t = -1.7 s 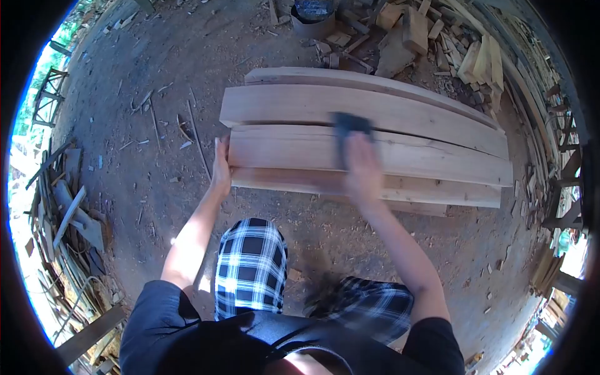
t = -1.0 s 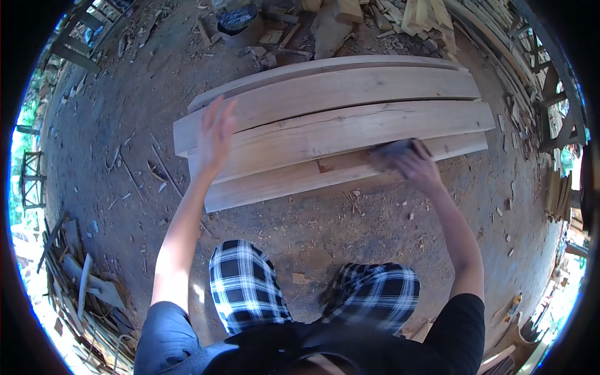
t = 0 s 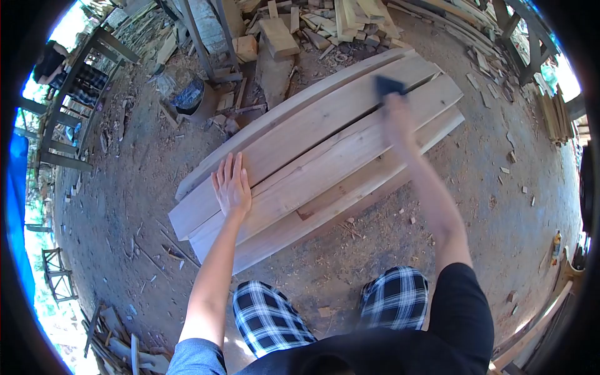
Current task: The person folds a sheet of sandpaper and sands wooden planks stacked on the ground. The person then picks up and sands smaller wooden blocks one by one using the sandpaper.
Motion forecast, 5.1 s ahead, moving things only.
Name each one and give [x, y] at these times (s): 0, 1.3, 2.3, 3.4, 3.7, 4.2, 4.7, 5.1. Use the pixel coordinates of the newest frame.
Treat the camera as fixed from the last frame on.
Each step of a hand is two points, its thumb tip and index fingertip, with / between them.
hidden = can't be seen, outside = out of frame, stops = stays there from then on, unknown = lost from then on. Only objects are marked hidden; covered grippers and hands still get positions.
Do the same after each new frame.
dark folded sandpaper: [390, 91] [363, 133] [448, 88] [383, 125] [257, 215] [336, 141] [210, 179] [339, 93]
left hand: [243, 171]/[238, 154] [242, 173]/[238, 156] [347, 149]/[336, 121] [250, 166]/[244, 152] [206, 177]/[212, 170] [219, 185]/[209, 171] [266, 228]/[266, 215] [268, 225]/[268, 205]
right hand: [385, 111]/[386, 101] [376, 153]/[372, 137] [448, 98]/[444, 90] [389, 147]/[384, 128] [281, 229]/[255, 217] [347, 159]/[335, 143] [221, 191]/[214, 183] [336, 112]/[335, 99]

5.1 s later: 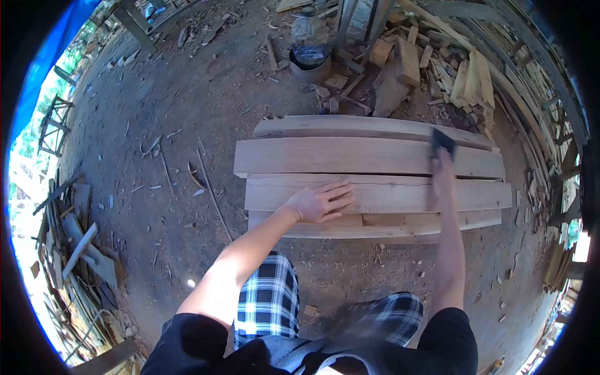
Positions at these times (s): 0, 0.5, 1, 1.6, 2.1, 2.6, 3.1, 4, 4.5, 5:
dark folded sandpaper: [442, 147] [247, 152] [458, 161] [465, 175] [467, 176] [466, 177] [467, 176] [474, 156] [464, 159] [456, 157]
left hand: [340, 214]/[353, 198] [338, 213]/[353, 195] [341, 215]/[353, 198] [340, 215]/[354, 187] [348, 216]/[350, 174] [352, 203]/[355, 168] [433, 169]/[434, 147] [423, 158]/[421, 138] stops
right hand: [432, 160]/[436, 149] [257, 167]/[249, 158] [446, 171]/[451, 160] [453, 188]/[465, 174] [452, 193]/[466, 174] [454, 193]/[464, 174] [456, 194]/[467, 172] [472, 167]/[472, 155] [467, 175]/[466, 159] [467, 170]/[464, 154]

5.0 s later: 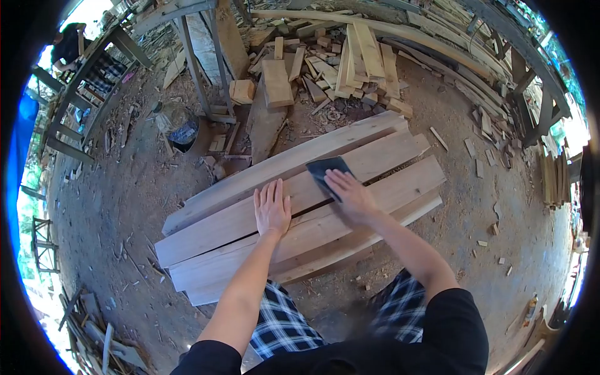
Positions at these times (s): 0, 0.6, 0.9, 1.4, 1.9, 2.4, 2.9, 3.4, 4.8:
dark folded sandpaper: [330, 175] [337, 189] [409, 154] [408, 154] [406, 152] [408, 153] [452, 318] [506, 374] [567, 230]
left hand: [288, 198]/[279, 179] [288, 198]/[278, 179] [288, 198]/[278, 180] [287, 198]/[278, 180] [289, 202]/[279, 180] [288, 202]/[281, 180] [259, 355]/[263, 340] unknown
right hand: [349, 182]/[340, 165] [353, 197]/[344, 180] [402, 168]/[407, 153] [400, 171]/[404, 154] [399, 170]/[403, 152] [400, 169]/[403, 154] [440, 337]/[443, 320] outside/[500, 373] [570, 239]/[564, 237]

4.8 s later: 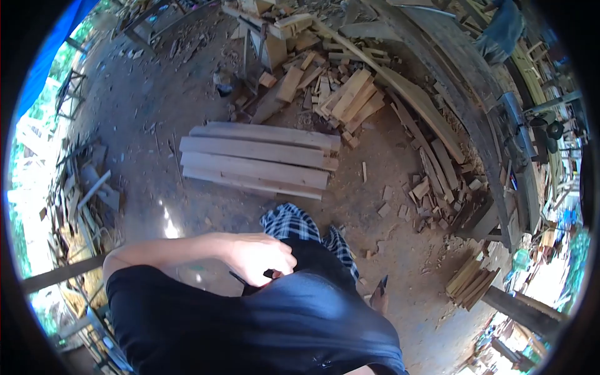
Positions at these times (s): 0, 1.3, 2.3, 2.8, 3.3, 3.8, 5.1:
dark folded sandpaper: [382, 284] [446, 146] [359, 72] [359, 73] [353, 80] [368, 70] [356, 76]
left hand: [269, 282]/[271, 275] [351, 166]/[348, 160] [349, 123]/[339, 113] [342, 116]/[332, 108] [341, 120]/[328, 115] [339, 121]/[325, 118] [343, 121]/[331, 119]
right hand: [376, 289]/[378, 287] [446, 151]/[444, 149] [362, 81]/[358, 75] [359, 82]/[357, 76] [356, 88]/[351, 84] [366, 77]/[365, 71] [357, 84]/[354, 81]

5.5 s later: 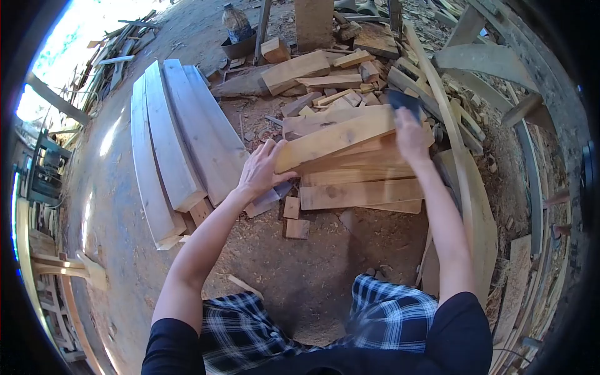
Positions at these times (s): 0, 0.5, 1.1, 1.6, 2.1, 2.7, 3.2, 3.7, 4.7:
dark folded sandpaper: [404, 105] [385, 98] [366, 106] [377, 100] [380, 98] [354, 114] [358, 106] [370, 110] [421, 108]
left hand: [294, 174]/[283, 140] [283, 158]/[305, 174] [278, 158]/[304, 173] [281, 161]/[303, 174] [283, 158]/[302, 171] [297, 167]/[283, 157] [309, 182]/[296, 148] [299, 175]/[281, 144] [292, 177]/[280, 144]
right hand: [399, 121]/[398, 112] [377, 115]/[377, 100] [361, 128]/[359, 113] [371, 119]/[372, 106] [374, 119]/[373, 106] [360, 133]/[355, 118] [360, 125]/[358, 111] [370, 131]/[370, 118] [409, 121]/[411, 111]

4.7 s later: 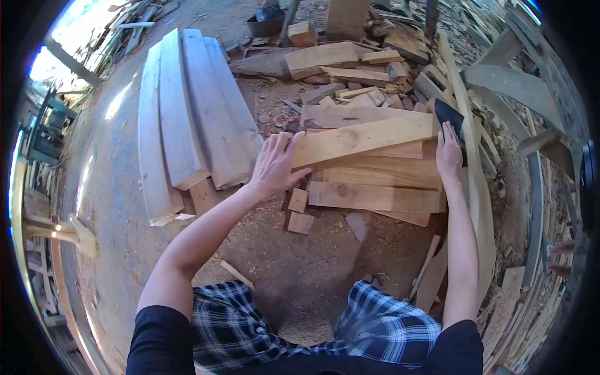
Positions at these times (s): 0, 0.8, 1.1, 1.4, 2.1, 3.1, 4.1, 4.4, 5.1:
dark folded sandpaper: [449, 121] [441, 97] [325, 153] [433, 101] [369, 118] [396, 111] [381, 107] [393, 100] [327, 146]
short yellowish wooden block: [366, 138] [374, 139] [369, 129] [358, 133] [370, 130] [370, 132] [370, 127] stops
left hand: [306, 169]/[299, 133] [317, 164]/[324, 179] [288, 140]/[306, 160] [296, 144]/[296, 145] [314, 178]/[308, 138] [313, 173]/[310, 134] [313, 164]/[310, 152] [311, 159]/[307, 146] [309, 162]/[306, 148]
right hand: [435, 132]/[438, 122] [434, 118]/[437, 106] [340, 165]/[334, 147] [419, 112]/[419, 106] [376, 135]/[375, 123] [394, 133]/[394, 120] [385, 135]/[381, 119] [390, 122]/[388, 112] [340, 161]/[334, 144]

